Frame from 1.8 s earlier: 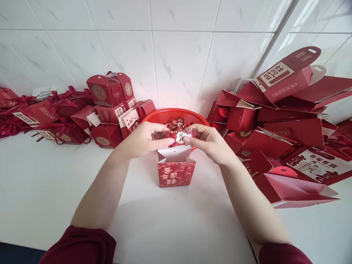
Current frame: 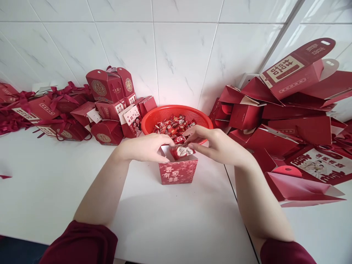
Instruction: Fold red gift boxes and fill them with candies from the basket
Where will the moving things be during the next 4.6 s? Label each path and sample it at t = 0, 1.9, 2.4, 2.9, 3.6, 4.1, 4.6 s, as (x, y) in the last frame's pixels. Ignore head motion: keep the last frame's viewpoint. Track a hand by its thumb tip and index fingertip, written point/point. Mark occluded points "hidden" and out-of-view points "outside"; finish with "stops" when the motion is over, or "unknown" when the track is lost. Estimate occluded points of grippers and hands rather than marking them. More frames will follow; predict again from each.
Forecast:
right hand: (192, 143)/(184, 139) (187, 130)/(187, 128) (186, 131)/(186, 131) (187, 119)/(185, 124) (188, 128)/(191, 140) (188, 130)/(196, 141) (189, 126)/(200, 142)

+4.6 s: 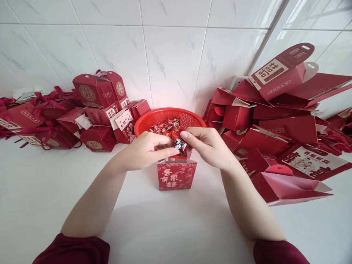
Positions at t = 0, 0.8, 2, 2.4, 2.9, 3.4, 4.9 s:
red floral gift box: (176, 173) (176, 173) (176, 173) (176, 173) (184, 182) (188, 180) (175, 166)
red candy with cartoon print: (179, 142) (178, 135) (174, 136) (186, 142) hidden hidden hidden
left hand: (180, 150)/(161, 156) (177, 143)/(174, 153) (175, 137)/(180, 141) (176, 151)/(186, 145) (173, 186)/(189, 180) unknown
right hand: (182, 133)/(194, 148) (178, 141)/(186, 151) (186, 130)/(186, 148) (188, 127)/(191, 144) (194, 166)/(193, 166) (199, 168)/(201, 169) (189, 147)/(189, 150)

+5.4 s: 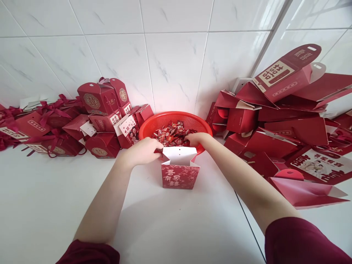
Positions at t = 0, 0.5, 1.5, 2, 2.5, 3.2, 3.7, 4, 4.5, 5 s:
red floral gift box: (180, 171) (180, 172) (180, 170) (180, 170) (180, 170) (180, 172) (181, 189) (180, 176) (187, 174) (187, 174)
red candy with rectangular white label: hidden hidden hidden hidden hidden (164, 119) (171, 125) (181, 130) (190, 143) (188, 143)
left hand: (162, 155)/(157, 159) (161, 157)/(156, 159) (152, 131)/(155, 131) (165, 133)/(163, 133) (167, 128)/(167, 124) (157, 121)/(163, 120) (156, 129)/(167, 135) (159, 132)/(166, 138) (168, 150)/(180, 159) (187, 149)/(188, 147)
right hand: (185, 146)/(185, 143) (179, 157)/(178, 155) (184, 136)/(184, 140) (187, 135)/(188, 143) (187, 135)/(188, 144) (192, 169)/(181, 163) (197, 204)/(179, 187) (191, 188)/(179, 177) (201, 151)/(194, 132) (197, 149)/(195, 143)

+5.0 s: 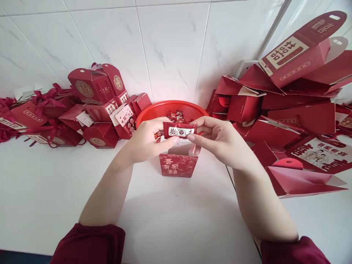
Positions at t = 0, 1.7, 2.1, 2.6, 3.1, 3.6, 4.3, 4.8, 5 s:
red floral gift box: (178, 162) (183, 170) (183, 168) (177, 161) (177, 160) (176, 162) (174, 162) (176, 163) (176, 165)
left hand: (179, 138)/(181, 136) (182, 182)/(183, 170) (168, 188)/(179, 168) (166, 151)/(180, 135) (164, 147)/(164, 153) (168, 157)/(162, 155) (163, 163)/(153, 153) (167, 154)/(151, 150) (167, 154)/(152, 151)

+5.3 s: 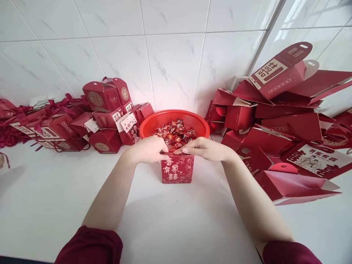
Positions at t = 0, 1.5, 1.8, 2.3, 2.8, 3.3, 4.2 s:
red floral gift box: (177, 167) (161, 166) (145, 149) (130, 133) (121, 124) (128, 123) (138, 122)
left hand: (169, 158)/(156, 154) (154, 151)/(149, 160) unknown
right hand: (183, 154)/(175, 155) (194, 147)/(184, 146) (216, 140)/(206, 138) (210, 135)/(201, 134) (192, 151)/(193, 152) (192, 151)/(195, 154) (195, 152)/(194, 154)

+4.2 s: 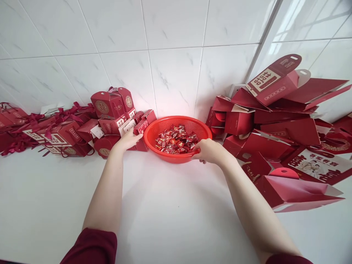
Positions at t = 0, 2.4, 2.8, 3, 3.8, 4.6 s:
small red gift box with bead handle: (255, 167) (170, 188) (173, 185) (175, 184) (180, 185) (183, 184)
left hand: (144, 135)/(140, 129) (172, 155)/(179, 154) (162, 170)/(170, 176) (162, 166)/(166, 171) (180, 191)/(174, 195) (186, 193)/(171, 193)
right hand: (196, 157)/(196, 159) (191, 185)/(190, 193) (183, 194)/(187, 201) (187, 197)/(183, 193) (185, 184)/(186, 188) (194, 174)/(201, 182)

